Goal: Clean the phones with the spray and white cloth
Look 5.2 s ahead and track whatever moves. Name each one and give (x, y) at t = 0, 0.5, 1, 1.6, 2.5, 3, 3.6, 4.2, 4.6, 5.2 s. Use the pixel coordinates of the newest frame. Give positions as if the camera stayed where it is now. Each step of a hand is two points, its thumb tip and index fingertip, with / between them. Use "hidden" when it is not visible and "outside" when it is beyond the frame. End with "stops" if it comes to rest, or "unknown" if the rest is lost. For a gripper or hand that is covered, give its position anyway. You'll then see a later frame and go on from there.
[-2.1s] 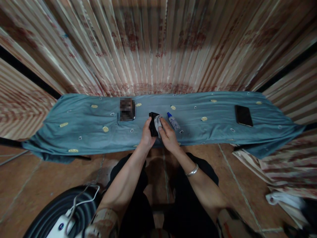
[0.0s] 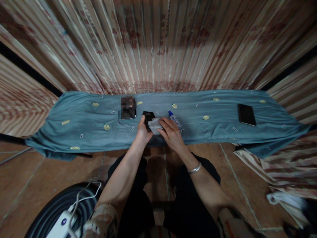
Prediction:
black flip phone: (150, 122) (153, 121) (155, 128) (161, 131) (161, 131) (163, 128) (161, 128) (152, 125) (150, 121) (156, 127)
white cloth: (155, 126) (152, 126) (153, 128) (158, 123) (163, 125) (167, 122) (165, 121) (154, 123) (151, 127) (159, 121)
left hand: (145, 115)/(153, 115) (148, 117)/(153, 118) (157, 123)/(158, 123) (163, 124)/(165, 125) (164, 126)/(164, 123) (170, 132)/(166, 119) (162, 121)/(163, 119) (149, 118)/(152, 119) (147, 116)/(152, 120) (155, 120)/(158, 119)
right hand: (157, 129)/(157, 121) (153, 132)/(151, 123) (157, 128)/(153, 119) (164, 122)/(158, 117) (163, 121)/(160, 118) (166, 118)/(164, 118) (164, 120)/(161, 114) (154, 133)/(151, 120) (152, 137)/(148, 124) (160, 123)/(158, 113)

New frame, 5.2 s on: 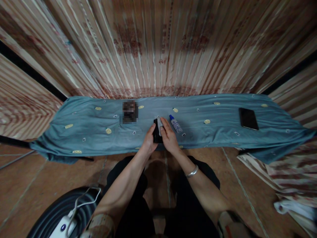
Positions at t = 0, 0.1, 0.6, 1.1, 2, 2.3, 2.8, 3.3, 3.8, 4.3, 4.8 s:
black flip phone: (157, 132) (157, 131) (152, 127) (149, 126) (152, 125) (155, 127) (162, 133) (162, 130) (163, 132) (163, 135) (161, 134)
white cloth: (160, 125) (161, 125) (156, 128) (154, 132) (153, 132) (157, 131) (166, 127) (169, 128) (168, 129) (168, 129) (164, 127)
left hand: (156, 124)/(159, 123) (156, 123)/(159, 123) (149, 120)/(156, 120) (145, 120)/(153, 118) (151, 121)/(154, 123) (153, 120)/(155, 122) (162, 126)/(160, 122) (168, 134)/(160, 119) (166, 139)/(158, 119) (165, 142)/(160, 120) (163, 140)/(157, 119)
right hand: (161, 127)/(159, 117) (161, 127)/(160, 117) (159, 133)/(157, 123) (159, 139)/(154, 127) (156, 135)/(153, 129) (157, 135)/(155, 127) (165, 126)/(163, 124) (168, 125)/(170, 124) (168, 126)/(167, 127) (167, 124)/(166, 126) (163, 127)/(162, 126)

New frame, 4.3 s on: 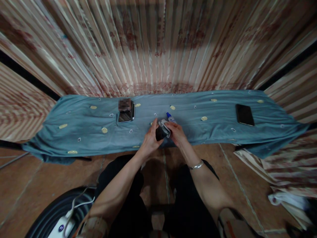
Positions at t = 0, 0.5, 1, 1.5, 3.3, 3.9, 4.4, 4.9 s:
black flip phone: (160, 133) (158, 132) (160, 131) (158, 131) hidden (146, 127) (145, 127) (149, 130)
white cloth: (165, 127) (160, 125) (164, 124) (162, 124) (152, 124) (145, 129) (147, 128) (151, 125)
right hand: (164, 122)/(163, 124) (160, 125)/(159, 124) (163, 123)/(162, 125) (161, 126)/(161, 124) (152, 133)/(146, 128) (148, 137)/(140, 135) (153, 135)/(144, 132) (154, 131)/(151, 124)

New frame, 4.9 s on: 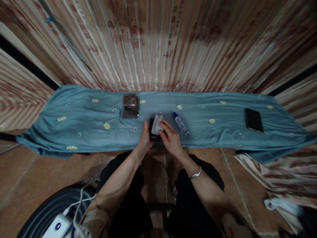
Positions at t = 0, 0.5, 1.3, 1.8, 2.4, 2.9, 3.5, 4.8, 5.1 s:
black flip phone: (155, 129) (149, 126) (149, 126) (152, 128) (157, 130) (167, 129) (168, 133) (159, 125) (161, 129)
white cloth: (158, 124) (153, 128) (152, 127) (155, 128) (162, 124) (183, 115) (178, 110) (159, 118) (165, 114)
left hand: (146, 119)/(159, 119) (142, 117)/(154, 118) (144, 120)/(151, 121) (148, 120)/(150, 121) (154, 121)/(157, 121) (162, 127)/(166, 129) (165, 130)/(169, 129) (156, 124)/(160, 123) (159, 126)/(162, 124)
right hand: (160, 131)/(157, 123) (156, 136)/(151, 128) (155, 135)/(149, 128) (157, 134)/(152, 128) (167, 127)/(162, 122) (186, 117)/(181, 115) (181, 116)/(179, 109) (160, 127)/(156, 120) (166, 123)/(164, 113)

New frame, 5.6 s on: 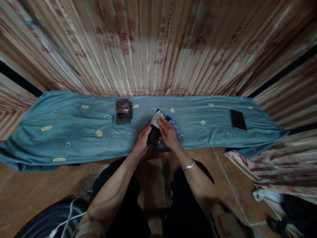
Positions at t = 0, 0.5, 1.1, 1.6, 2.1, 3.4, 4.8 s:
black flip phone: (156, 130) (154, 125) (156, 130) (154, 128) (152, 127) (153, 128) (144, 121)
white cloth: (158, 119) (154, 121) (158, 116) (158, 115) (152, 120) (151, 125) (141, 132)
left hand: (152, 126)/(155, 125) (152, 123)/(154, 122) (155, 127)/(156, 125) (151, 126)/(153, 123) (149, 125)/(152, 122) (145, 123)/(154, 129) (134, 120)/(146, 123)
right hand: (160, 127)/(156, 119) (157, 130)/(151, 122) (160, 124)/(156, 114) (161, 123)/(158, 114) (157, 129)/(150, 122) (157, 132)/(150, 126) (146, 144)/(136, 138)

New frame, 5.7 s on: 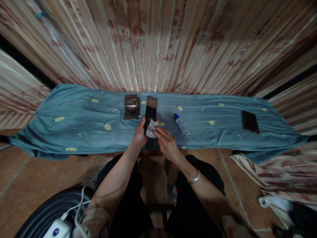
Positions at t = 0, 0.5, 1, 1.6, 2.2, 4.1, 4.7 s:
black flip phone: (151, 116) (157, 119) (159, 122) (158, 123) (157, 121) (159, 120) (163, 123)
white cloth: (152, 129) (158, 125) (160, 124) (157, 125) (152, 133) (162, 124) (161, 124)
left hand: (146, 116)/(153, 118) (152, 120)/(156, 117) (156, 123)/(158, 120) (154, 123)/(156, 121) (148, 117)/(157, 121) (152, 117)/(158, 118) (155, 120)/(161, 123)
right hand: (159, 138)/(150, 131) (164, 133)/(157, 125) (166, 130)/(159, 123) (161, 133)/(154, 128) (157, 141)/(148, 137) (168, 132)/(160, 124) (165, 133)/(157, 126)

